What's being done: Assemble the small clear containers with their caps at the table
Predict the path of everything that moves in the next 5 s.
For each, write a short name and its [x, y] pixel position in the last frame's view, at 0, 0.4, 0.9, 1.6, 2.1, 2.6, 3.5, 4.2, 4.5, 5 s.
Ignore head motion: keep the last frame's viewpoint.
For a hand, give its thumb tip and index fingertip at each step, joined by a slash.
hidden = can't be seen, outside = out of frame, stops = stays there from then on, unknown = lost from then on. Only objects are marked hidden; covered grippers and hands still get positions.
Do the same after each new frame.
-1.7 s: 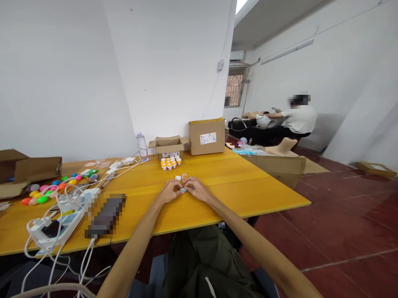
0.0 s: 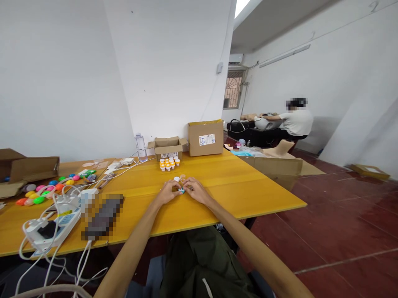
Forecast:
left hand: [182, 192]/[182, 192] [182, 192]/[181, 191] [181, 192]/[182, 189] [166, 181]/[171, 177] [173, 186]/[178, 181] [174, 181]/[174, 183] [180, 182]/[180, 185] stops
right hand: [183, 188]/[181, 191] [184, 190]/[181, 192] [188, 184]/[184, 186] [188, 185]/[186, 188] [190, 184]/[187, 188] [185, 186]/[183, 189] [188, 184]/[183, 187] [186, 185]/[181, 186] [186, 184]/[180, 183] [186, 183]/[179, 182]

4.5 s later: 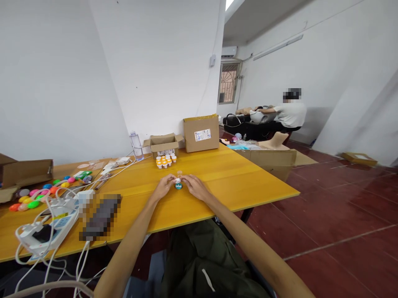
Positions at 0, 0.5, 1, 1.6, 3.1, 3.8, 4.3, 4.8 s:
left hand: [177, 179]/[178, 182] [177, 180]/[178, 182] [178, 180]/[179, 183] [178, 181]/[178, 183] [181, 185]/[179, 186] stops
right hand: [183, 180]/[177, 180] [183, 180]/[175, 179] [183, 180]/[176, 180] [180, 191]/[177, 179] [180, 187]/[175, 179] stops

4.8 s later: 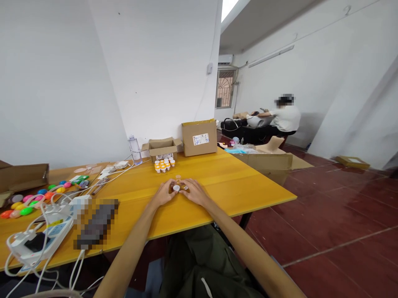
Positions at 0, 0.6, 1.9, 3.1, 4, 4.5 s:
small white plastic piece: hidden hidden [168, 185] [172, 174] stops
small white plastic piece: [186, 188] [186, 187] [183, 186] [181, 177] [177, 175] [176, 176]
left hand: [178, 191]/[179, 186] [174, 190]/[176, 180] [164, 187]/[167, 189] [173, 176]/[174, 178] stops
right hand: [180, 192]/[176, 184] [186, 188]/[183, 187] [186, 189]/[183, 188] [180, 178]/[177, 177] [176, 176]/[177, 174] [176, 177]/[176, 175]

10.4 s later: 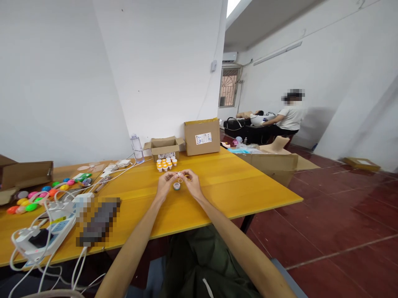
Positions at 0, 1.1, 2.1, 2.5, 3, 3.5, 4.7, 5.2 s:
small white plastic piece: [176, 175] [176, 175] [177, 174] [177, 174] [176, 175] [172, 176] [166, 171] [172, 174]
small white plastic piece: [179, 175] [179, 174] [180, 174] [179, 174] [179, 175] hidden [167, 194] [178, 178]
left hand: [178, 175]/[177, 176] [178, 176]/[176, 178] [179, 176]/[177, 175] [179, 176]/[177, 175] [180, 177]/[177, 176] [179, 177]/[179, 176] [168, 173]/[166, 170] [175, 176]/[171, 176]
right hand: [179, 175]/[179, 175] [178, 175]/[180, 177] [180, 174]/[181, 173] [179, 175]/[179, 176] [179, 175]/[179, 177] [178, 175]/[176, 176] [167, 195]/[167, 198] [179, 179]/[176, 181]

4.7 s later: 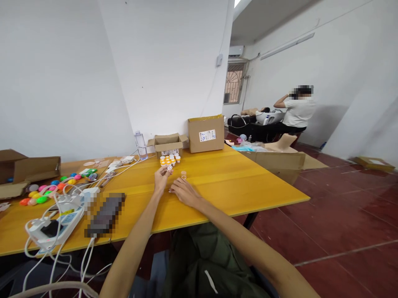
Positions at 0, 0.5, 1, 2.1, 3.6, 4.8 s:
small white plastic piece: [169, 168] [176, 171] [179, 173] stops
small white plastic piece: [171, 190] [182, 175] stops
left hand: [172, 170]/[170, 167] [178, 173]/[175, 172] [183, 174]/[179, 174] stops
right hand: [171, 191]/[171, 194] [183, 175]/[179, 178] [184, 174]/[182, 174] stops

